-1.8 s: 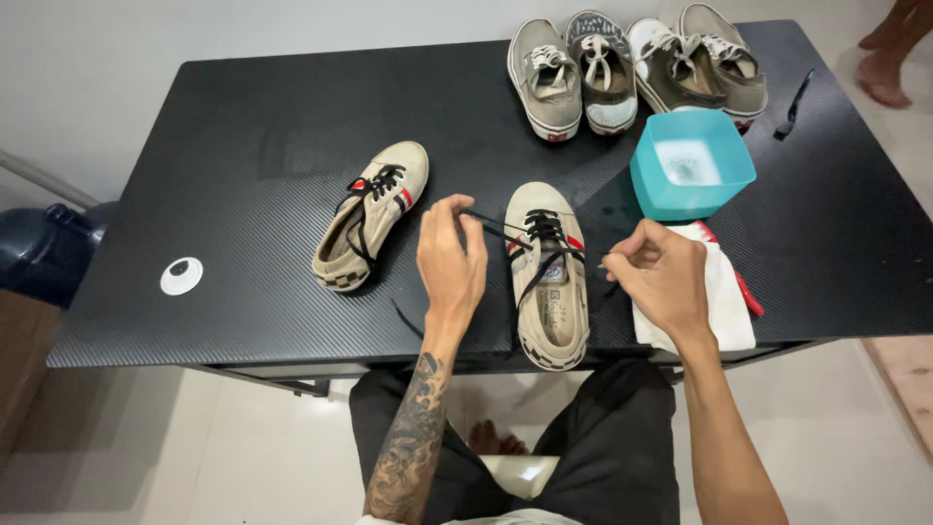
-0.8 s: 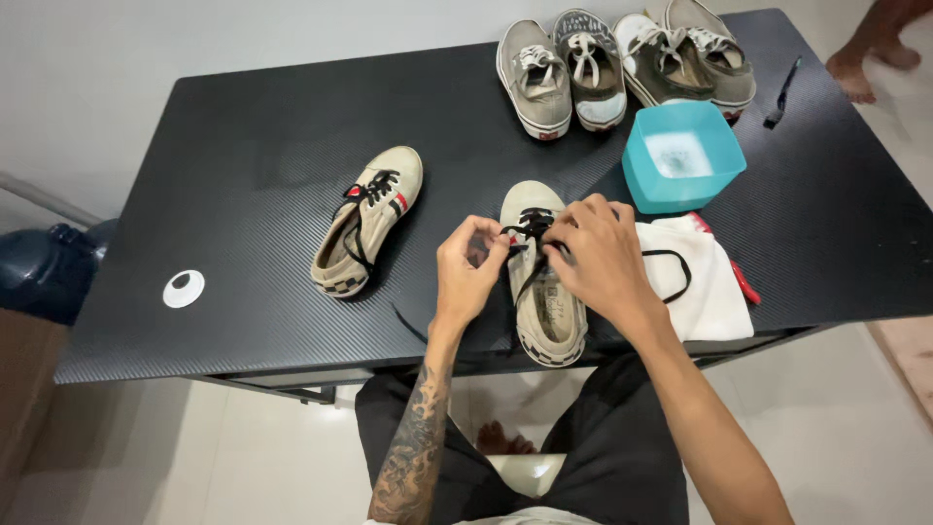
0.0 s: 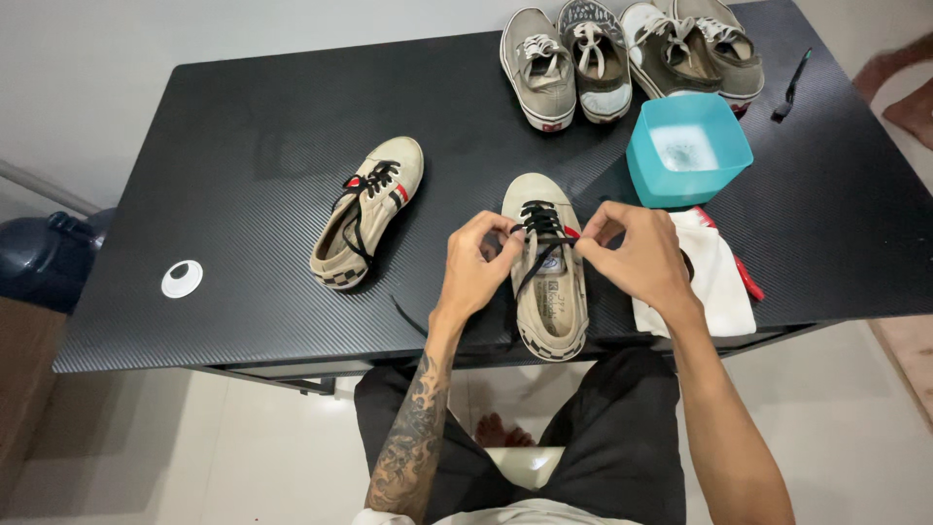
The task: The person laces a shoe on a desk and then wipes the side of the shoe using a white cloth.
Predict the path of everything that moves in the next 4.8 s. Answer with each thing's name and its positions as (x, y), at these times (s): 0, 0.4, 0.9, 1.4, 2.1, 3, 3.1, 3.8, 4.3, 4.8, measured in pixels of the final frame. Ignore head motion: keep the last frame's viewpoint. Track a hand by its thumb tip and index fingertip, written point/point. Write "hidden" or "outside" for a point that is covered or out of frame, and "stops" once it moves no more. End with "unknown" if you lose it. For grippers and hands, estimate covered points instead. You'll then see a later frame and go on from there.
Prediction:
left hand: (518, 235)/(520, 234) (542, 265)/(516, 230) (538, 286)/(517, 271) (507, 235)/(500, 202) (577, 181)/(584, 201) (548, 177)/(565, 223) (552, 185)/(550, 210) (457, 154)/(466, 178) (569, 259)/(551, 258) (561, 260)/(557, 255)
right hand: (581, 242)/(587, 242) (613, 237)/(615, 238) (620, 238)/(609, 209) (623, 211)/(607, 205) (594, 197)/(581, 182) (593, 196)/(563, 195) (599, 191)/(573, 191) (600, 228)/(597, 222) (581, 233)/(590, 219) (571, 242)/(580, 227)

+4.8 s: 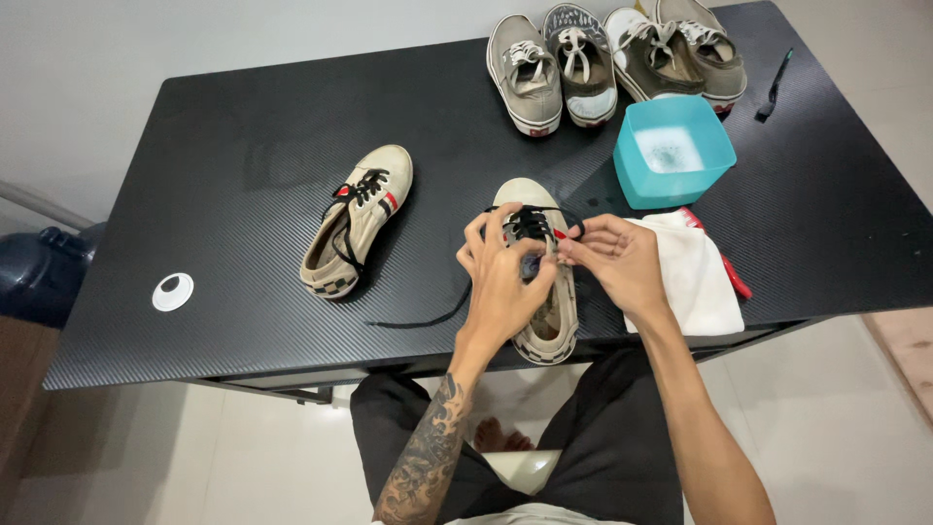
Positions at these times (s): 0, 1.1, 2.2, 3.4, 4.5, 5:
left hand: (549, 266)/(545, 260) (528, 267)/(519, 270) (466, 265)/(466, 242) (510, 266)/(502, 266) (454, 266)/(449, 273) (500, 262)/(505, 233)
right hand: (560, 247)/(568, 232) (649, 188)/(667, 211) (582, 228)/(594, 233) (567, 264)/(570, 256) (552, 270)/(564, 240) (550, 270)/(531, 256)

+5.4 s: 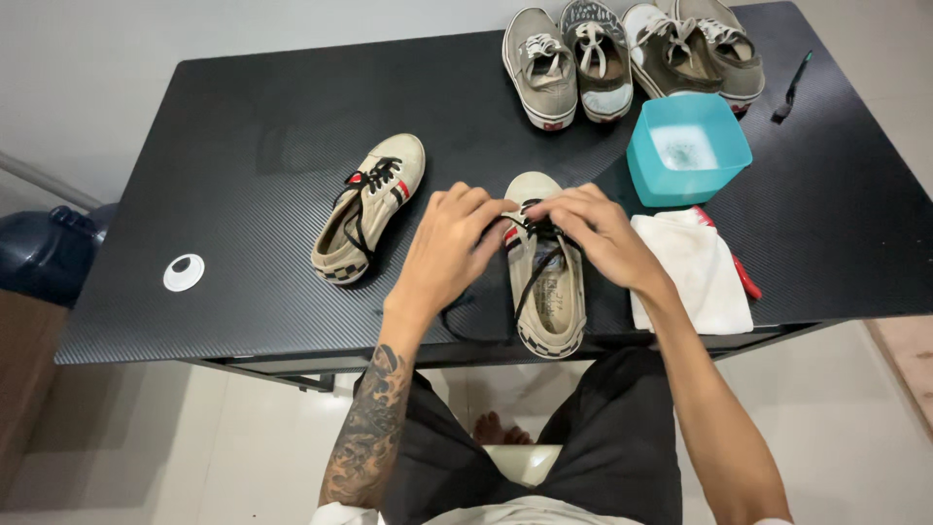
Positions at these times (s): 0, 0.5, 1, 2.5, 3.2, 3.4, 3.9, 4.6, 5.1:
left hand: (509, 224)/(514, 212) (469, 210)/(486, 197) (490, 205)/(505, 194) (492, 224)/(501, 214) (470, 251)/(471, 247) (493, 253)/(489, 239) (520, 241)/(512, 234) (530, 244)/(522, 237) (514, 219)/(513, 212)
right hand: (554, 212)/(531, 215) (538, 201)/(532, 225) (500, 206)/(493, 219) (551, 192)/(546, 208) (614, 131)/(601, 149) (580, 153)/(574, 152) (539, 254)/(538, 249) (539, 255)/(537, 250) (556, 259)/(557, 259)

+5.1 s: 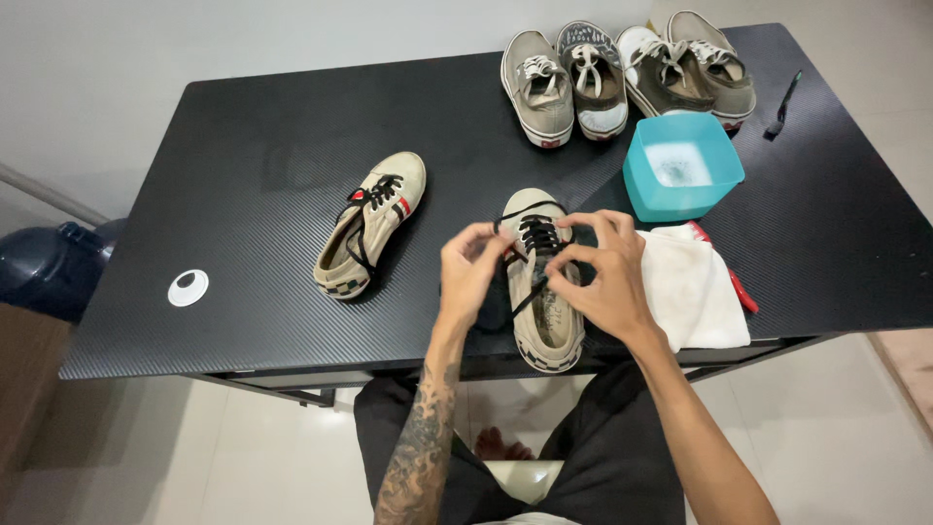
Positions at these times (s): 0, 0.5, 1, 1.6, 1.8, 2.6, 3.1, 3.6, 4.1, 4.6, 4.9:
beige sneaker with red and black stripes: (542, 279) (542, 278) (542, 278) (542, 278) (542, 278) (541, 279) (541, 279) (542, 279) (543, 282) (548, 282) (541, 256)
left hand: (511, 234)/(511, 227) (479, 191)/(482, 188) (502, 223)/(497, 219) (499, 229)/(495, 228) (506, 243)/(500, 242) (526, 257)/(518, 255) (525, 258)/(520, 254) (530, 278)/(531, 268) (544, 301)/(531, 294) (535, 292)/(519, 275) (515, 258)/(509, 244)
right hand: (553, 273)/(554, 274) (605, 259)/(604, 263) (628, 253)/(639, 231) (578, 261)/(583, 260) (621, 249)/(624, 251) (666, 254)/(664, 220) (599, 264)/(595, 265) (576, 258)/(564, 256) (577, 282)/(590, 302) (574, 291)/(583, 274) (579, 261)/(577, 248)

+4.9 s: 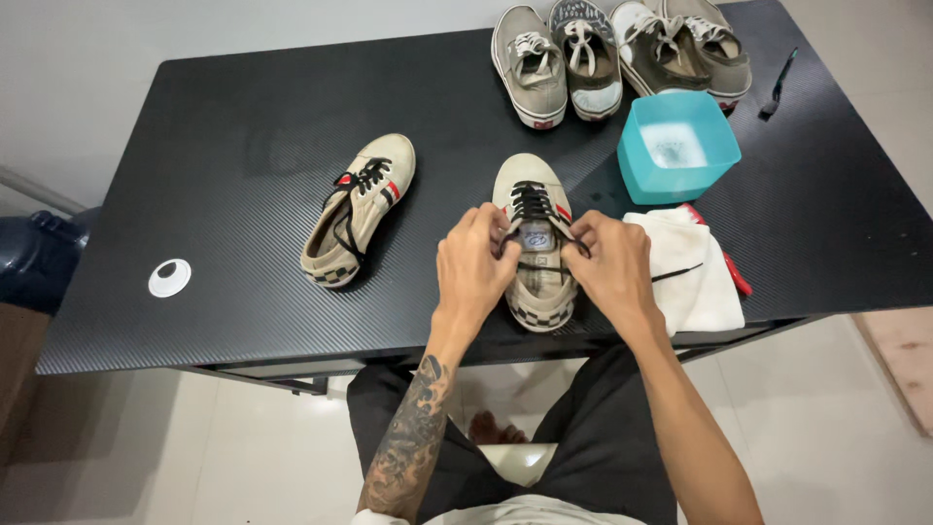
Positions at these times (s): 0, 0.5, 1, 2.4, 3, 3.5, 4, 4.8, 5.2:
beige sneaker with red and black stripes: (535, 242) (531, 242) (531, 242) (534, 242) (534, 243) (530, 247) (512, 247) (531, 248) (534, 252)
white cloth: (690, 270) (690, 270) (690, 270) (690, 270) (690, 270) (690, 270) (618, 251) (477, 256) (476, 273)
left hand: (509, 245)/(502, 230) (496, 286)/(499, 274) (536, 278)/(549, 253) (541, 255)/(501, 228) (568, 318)/(547, 310) (522, 272)/(521, 276) (479, 268)/(485, 284) (491, 278)/(483, 297) (495, 281)/(487, 303)
right hand: (574, 247)/(572, 233) (588, 286)/(579, 276) (582, 276)/(560, 244) (552, 240)/(561, 229) (564, 245)/(574, 235) (535, 229)/(538, 246) (633, 277)/(672, 208) (541, 278)/(524, 258) (539, 299)/(505, 277)

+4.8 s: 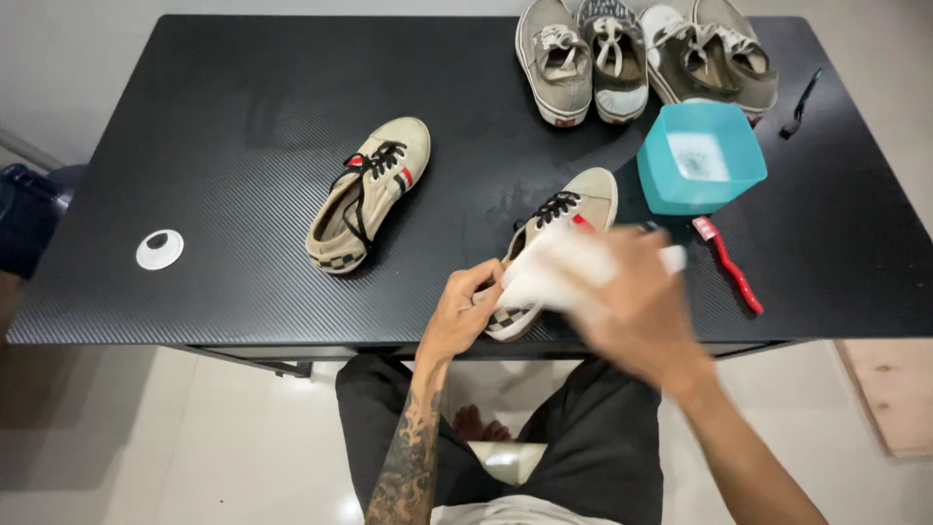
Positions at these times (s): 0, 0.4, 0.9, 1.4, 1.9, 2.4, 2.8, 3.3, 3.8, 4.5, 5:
white cloth: (561, 270) (553, 286) (595, 234) (598, 242) (568, 277) (614, 242) (564, 331) (612, 274) (517, 316) (536, 299) (605, 267)
left hand: (508, 279)/(498, 297) (513, 283)/(503, 304) (518, 284)/(507, 307) (513, 283)/(502, 306) (514, 284)/(502, 308) (518, 284)/(508, 309) (526, 255)/(516, 298) (510, 250)/(517, 279) (486, 258)/(509, 293) (488, 255)/(512, 291) (495, 256)/(516, 290)
right hand: (564, 284)/(550, 262) (561, 305)/(529, 280) (599, 251)/(584, 217) (615, 265)/(604, 225) (570, 294)/(549, 267) (625, 260)/(607, 222) (573, 331)/(541, 315) (606, 283)/(622, 246) (542, 321)/(510, 304) (548, 308)/(526, 291) (609, 266)/(607, 251)

